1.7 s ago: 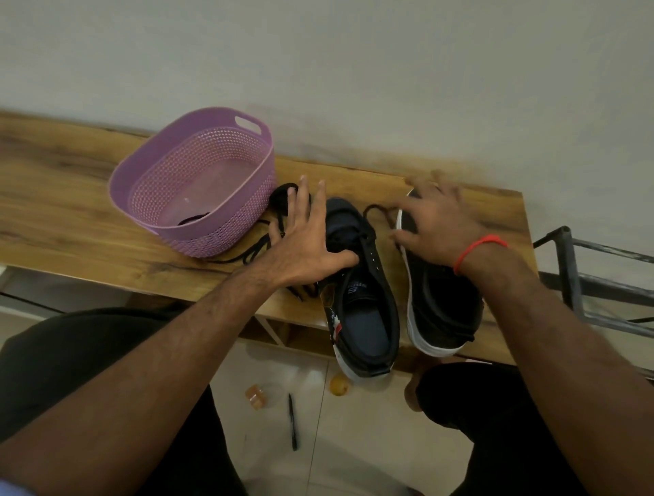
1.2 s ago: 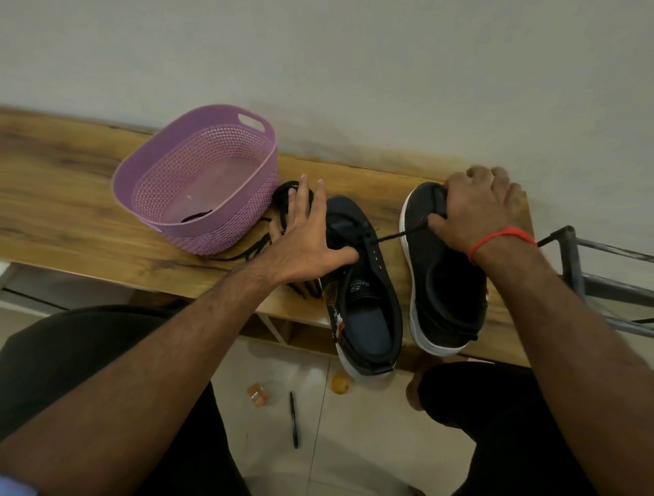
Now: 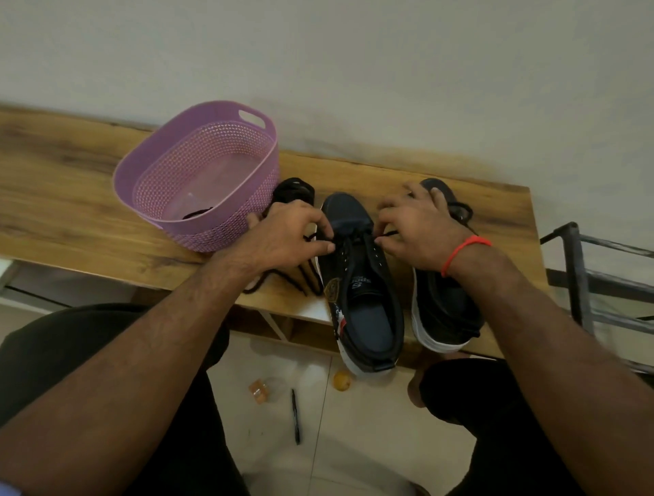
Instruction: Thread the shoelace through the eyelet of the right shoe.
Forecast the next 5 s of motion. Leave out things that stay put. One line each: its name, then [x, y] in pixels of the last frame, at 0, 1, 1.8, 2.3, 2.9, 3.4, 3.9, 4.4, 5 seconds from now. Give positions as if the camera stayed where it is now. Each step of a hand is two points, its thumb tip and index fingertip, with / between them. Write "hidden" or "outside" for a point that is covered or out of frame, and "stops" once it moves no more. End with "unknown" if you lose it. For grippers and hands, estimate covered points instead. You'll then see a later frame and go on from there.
black shoelace: [358, 238] [362, 241] [358, 242] [386, 229] [548, 154] hidden hidden hidden hidden
left hand: [332, 243]/[331, 234] [333, 243]/[324, 243] [350, 233]/[350, 246] [357, 68]/[392, 145] unknown
right hand: [377, 238]/[377, 236] [398, 243]/[401, 238] [371, 238]/[365, 239] [453, 51]/[419, 130] unknown

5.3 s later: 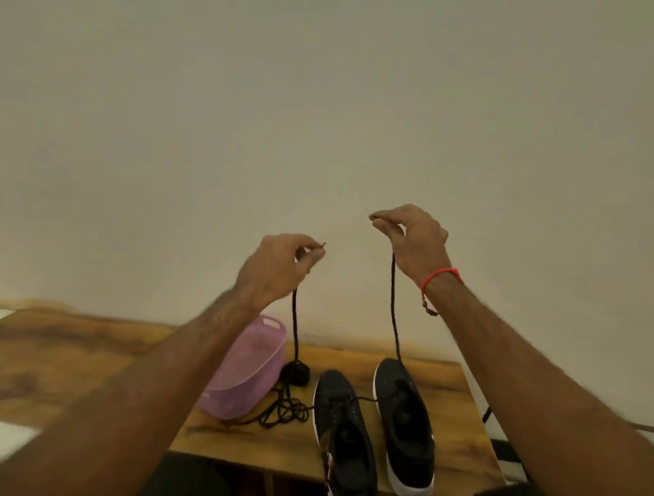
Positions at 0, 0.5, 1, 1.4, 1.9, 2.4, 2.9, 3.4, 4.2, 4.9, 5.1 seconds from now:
black shoelace: [394, 332] [359, 393] [340, 398] [329, 405] [328, 410] [329, 409] [312, 370] [322, 361] [320, 384] [302, 445] [317, 443]
black sneaker with white sole and tag: [344, 435] [344, 435] [338, 416] [339, 420] [339, 423] [340, 428] [340, 429] [341, 432] stops
left hand: [323, 247]/[321, 248] [326, 412]/[309, 425] [332, 398]/[324, 414] [322, 401]/[327, 410] [325, 397]/[328, 405] [327, 410]/[327, 406] [293, 341]/[301, 339] [319, 368]/[326, 365] [325, 383]/[327, 379] [305, 413]/[306, 416] [324, 424]/[322, 420]
right hand: [377, 217]/[369, 214] [349, 359]/[349, 357] [342, 388]/[338, 384] [333, 402]/[333, 400] [331, 406]/[332, 407] [330, 408]/[330, 406] [323, 402]/[323, 398] [322, 392]/[325, 373] [323, 397]/[326, 379] [334, 409]/[324, 391] [334, 410]/[322, 393]

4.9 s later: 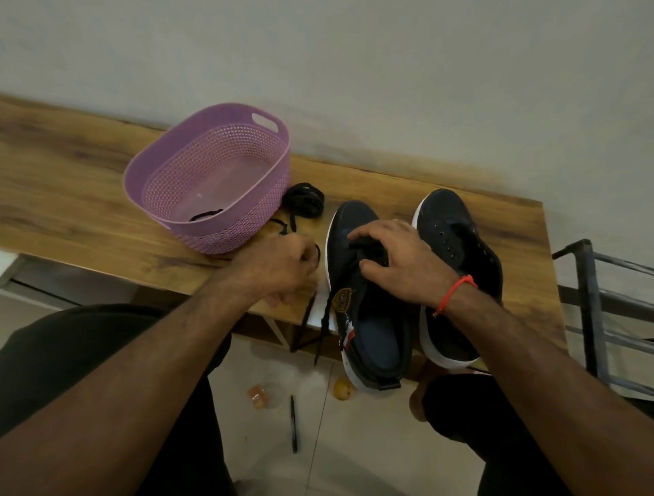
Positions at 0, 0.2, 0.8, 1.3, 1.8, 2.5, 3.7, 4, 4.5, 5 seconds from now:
black shoelace: [312, 299] [331, 297] [342, 226] [349, 236] [372, 214] [378, 180] [364, 256] [378, 253] stops
left hand: [316, 261]/[317, 264] [343, 276]/[340, 271] [332, 198]/[335, 223] [352, 207]/[343, 207] [349, 211]/[348, 212] [328, 191]/[330, 175] [347, 221]/[351, 213] [367, 245]/[367, 244] [378, 253]/[377, 251] [380, 259]/[376, 256]
right hand: [360, 261]/[346, 234] [359, 264]/[342, 238] [370, 227]/[362, 229] [355, 235]/[351, 240] [393, 205]/[401, 179] [408, 201]/[417, 173] [363, 264]/[384, 254] [385, 252]/[392, 267] [394, 253]/[390, 264] [381, 248]/[386, 262]

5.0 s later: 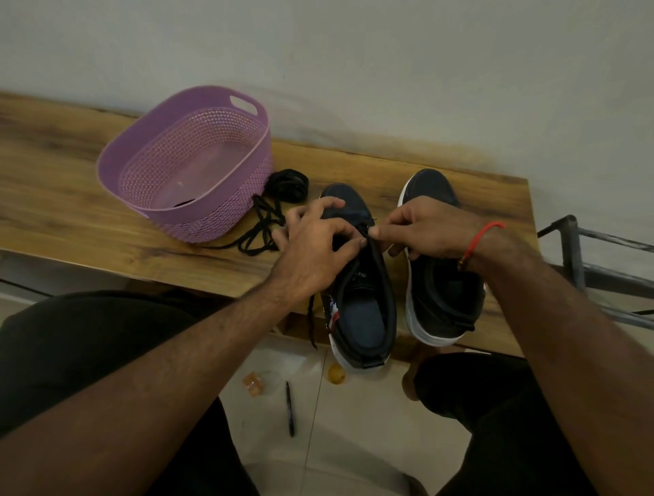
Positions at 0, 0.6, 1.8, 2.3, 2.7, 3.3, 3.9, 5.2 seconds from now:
black shoelace: [366, 237] [372, 248] [387, 232] [386, 225] [395, 234] [384, 233] [347, 243] [347, 243]
left hand: [364, 241]/[360, 238] [368, 254]/[362, 254] [356, 248]/[341, 199] [361, 262]/[325, 183] [361, 263]/[318, 183] [361, 266]/[320, 186] [333, 248]/[320, 244] [334, 249]/[334, 246]
right hand: [364, 229]/[370, 243] [375, 237]/[373, 250] [409, 208]/[410, 197] [402, 225]/[401, 216] [438, 217]/[438, 212] [385, 240]/[382, 224] [363, 245]/[365, 240] [370, 242]/[362, 237]

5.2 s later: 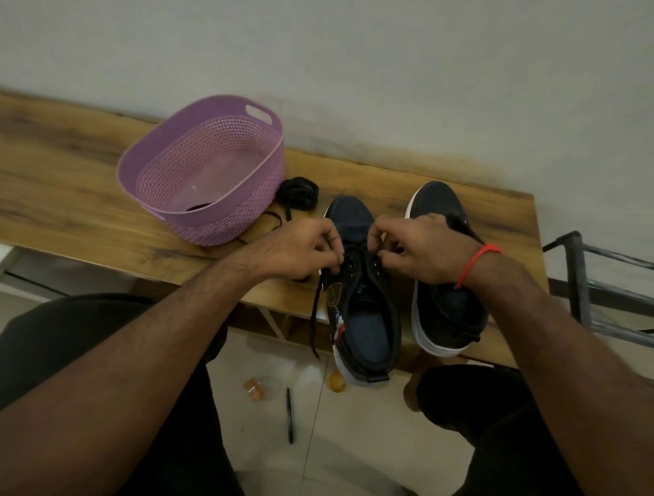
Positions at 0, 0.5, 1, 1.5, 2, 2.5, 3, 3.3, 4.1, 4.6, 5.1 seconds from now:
black shoelace: [356, 251] [362, 255] [392, 215] [516, 117] outside outside outside [557, 25] [395, 247] [363, 254] [349, 264]
left hand: [342, 256]/[343, 253] [352, 246]/[356, 265] [354, 38]/[399, 139] unknown
right hand: [378, 250]/[371, 245] [365, 254]/[378, 272] [443, 54]/[401, 153] unknown

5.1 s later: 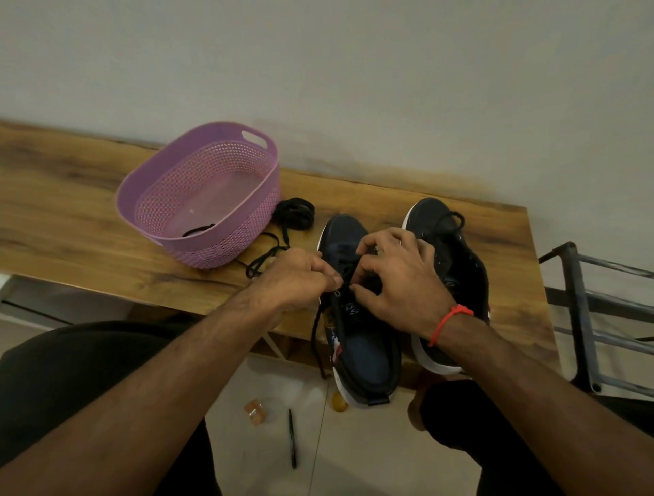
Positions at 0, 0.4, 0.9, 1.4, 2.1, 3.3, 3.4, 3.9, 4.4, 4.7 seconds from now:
black shoelace: [345, 284] [347, 285] [346, 286] [340, 237] [346, 219] [328, 225] [313, 193] [351, 225] [339, 213] [355, 221]
left hand: [340, 281]/[346, 285] [343, 280]/[349, 282] [346, 281]/[345, 283] [314, 219]/[326, 230] [309, 215]/[319, 227] [318, 217]/[344, 218] [296, 202]/[328, 188] [345, 227]/[349, 210] [288, 228]/[288, 214] [356, 245]/[360, 219]
right hand: [347, 287]/[353, 285] [354, 295]/[364, 286] [350, 282]/[353, 272] [344, 246]/[344, 247] [351, 236]/[341, 237] [358, 251]/[349, 246] [367, 252]/[362, 239] [331, 247]/[337, 248] [380, 225]/[367, 213] [364, 232]/[371, 237]

